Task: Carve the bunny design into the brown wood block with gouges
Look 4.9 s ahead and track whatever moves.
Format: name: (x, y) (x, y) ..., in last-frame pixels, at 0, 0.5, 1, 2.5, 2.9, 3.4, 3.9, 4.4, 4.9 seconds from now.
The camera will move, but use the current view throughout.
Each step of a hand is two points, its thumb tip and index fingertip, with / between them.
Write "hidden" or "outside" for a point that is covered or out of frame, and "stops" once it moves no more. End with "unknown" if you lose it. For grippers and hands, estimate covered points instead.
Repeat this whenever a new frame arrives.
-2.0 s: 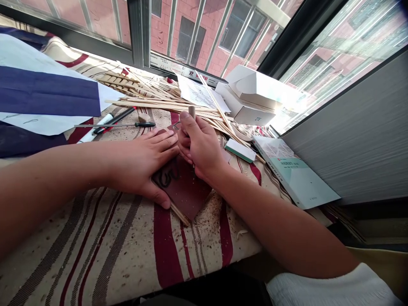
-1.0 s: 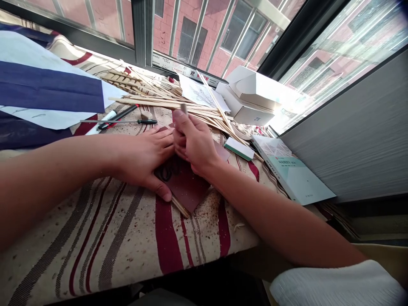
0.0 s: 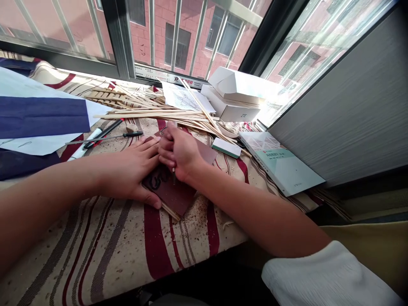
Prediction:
wooden-handled carving gouge: (171, 127) (172, 119) (164, 122) (182, 121) (181, 117) (168, 120) (165, 123) (168, 118) (156, 122)
left hand: (160, 209)/(171, 157) (161, 205)/(174, 153) (163, 210)/(171, 158) (160, 206)/(173, 155) (165, 199)/(170, 152) stops
right hand: (165, 112)/(173, 136) (158, 118)/(172, 137) (152, 120)/(166, 139) (163, 111)/(177, 138) (165, 112)/(179, 137) (153, 122)/(167, 137) (155, 105)/(169, 132) (149, 114)/(169, 137) (138, 118)/(161, 143)

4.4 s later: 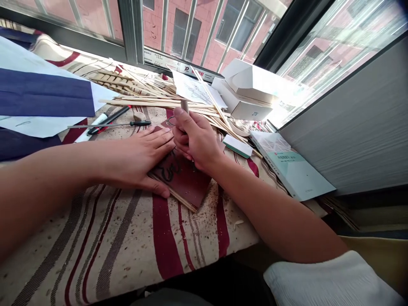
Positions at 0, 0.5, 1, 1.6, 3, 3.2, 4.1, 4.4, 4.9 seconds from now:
wooden-handled carving gouge: (185, 106) (172, 110) (179, 110) (165, 113) (194, 107) (193, 107) (185, 107) (197, 109) (198, 110)
left hand: (173, 195)/(175, 151) (172, 195)/(181, 144) (174, 197)/(181, 146) (175, 195)/(183, 146) (169, 194)/(173, 156) unknown
right hand: (164, 100)/(184, 128) (151, 104)/(174, 134) (161, 101)/(178, 132) (150, 100)/(176, 137) (172, 97)/(190, 127) (172, 97)/(189, 129) (167, 108)/(184, 129) (181, 102)/(192, 127) (178, 96)/(192, 127)

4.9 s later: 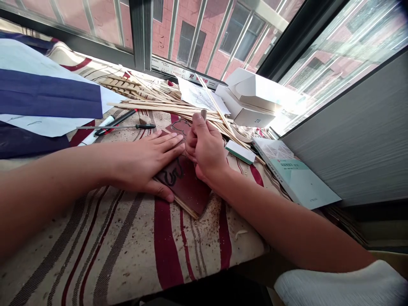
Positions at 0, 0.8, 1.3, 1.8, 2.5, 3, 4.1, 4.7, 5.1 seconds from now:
wooden-handled carving gouge: (203, 115) (194, 111) (188, 113) (190, 114) (179, 113) (197, 113) (197, 113) (197, 111) (189, 110)
right hand: (185, 102)/(197, 131) (176, 94)/(191, 133) (165, 108)/(186, 133) (168, 106)/(183, 134) (163, 120)/(186, 143) (183, 107)/(193, 138) (178, 105)/(196, 140) (179, 94)/(193, 135) (175, 101)/(192, 139)

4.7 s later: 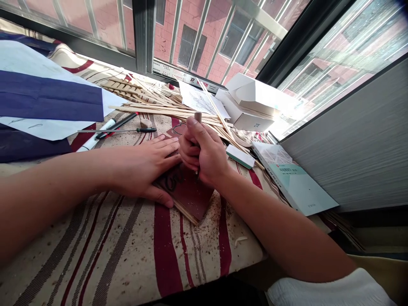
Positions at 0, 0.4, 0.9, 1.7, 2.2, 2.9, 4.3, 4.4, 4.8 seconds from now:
wooden-handled carving gouge: (198, 118) (191, 117) (197, 119) (199, 118) (193, 119) (197, 120) (214, 123) (210, 120) (214, 125)
left hand: (175, 208)/(187, 162) (177, 209)/(188, 162) (176, 209)/(186, 163) (175, 208)/(186, 163) (176, 208)/(185, 164) (175, 209)/(185, 162) (180, 210)/(186, 158) (179, 209)/(187, 159) (177, 206)/(185, 154)
right hand: (181, 102)/(194, 141) (177, 109)/(193, 145) (187, 108)/(197, 145) (180, 112)/(197, 143) (178, 108)/(192, 144) (184, 109)/(196, 145) (204, 117)/(204, 144) (201, 116)/(203, 145) (202, 113)/(206, 143)

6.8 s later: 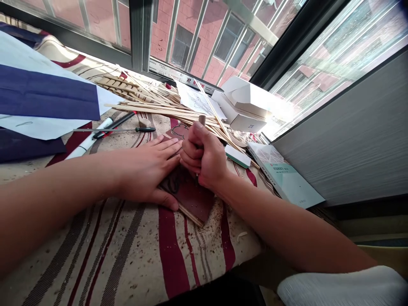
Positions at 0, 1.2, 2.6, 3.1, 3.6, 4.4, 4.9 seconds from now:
wooden-handled carving gouge: (202, 121) (197, 120) (217, 123) (201, 124) (210, 124) (220, 125) (250, 140)
left hand: (181, 209)/(187, 162) (182, 210)/(190, 162) (176, 208)/(182, 155) (179, 207)/(185, 156) (180, 201)/(184, 151) (176, 204)/(183, 151) (179, 198)/(183, 152)
right hand: (186, 113)/(198, 147) (183, 113)/(196, 148) (210, 107)/(208, 144) (190, 115)/(193, 149) unknown

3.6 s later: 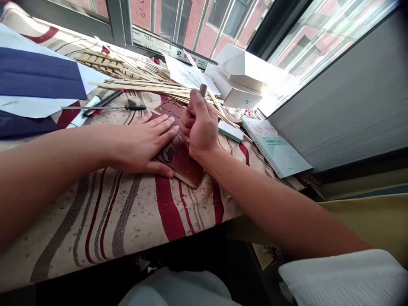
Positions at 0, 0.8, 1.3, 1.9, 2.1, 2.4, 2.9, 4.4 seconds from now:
wooden-handled carving gouge: (197, 94) (209, 97) (235, 104) (228, 141) (224, 154) (221, 154) (215, 141) (215, 155)
left hand: (176, 174)/(178, 130) (172, 177)/(177, 130) (174, 171)/(177, 131) (171, 137)/(166, 121) (170, 138)/(167, 122) (171, 138)/(167, 122) (169, 135)/(168, 122) (156, 123)/(153, 116)

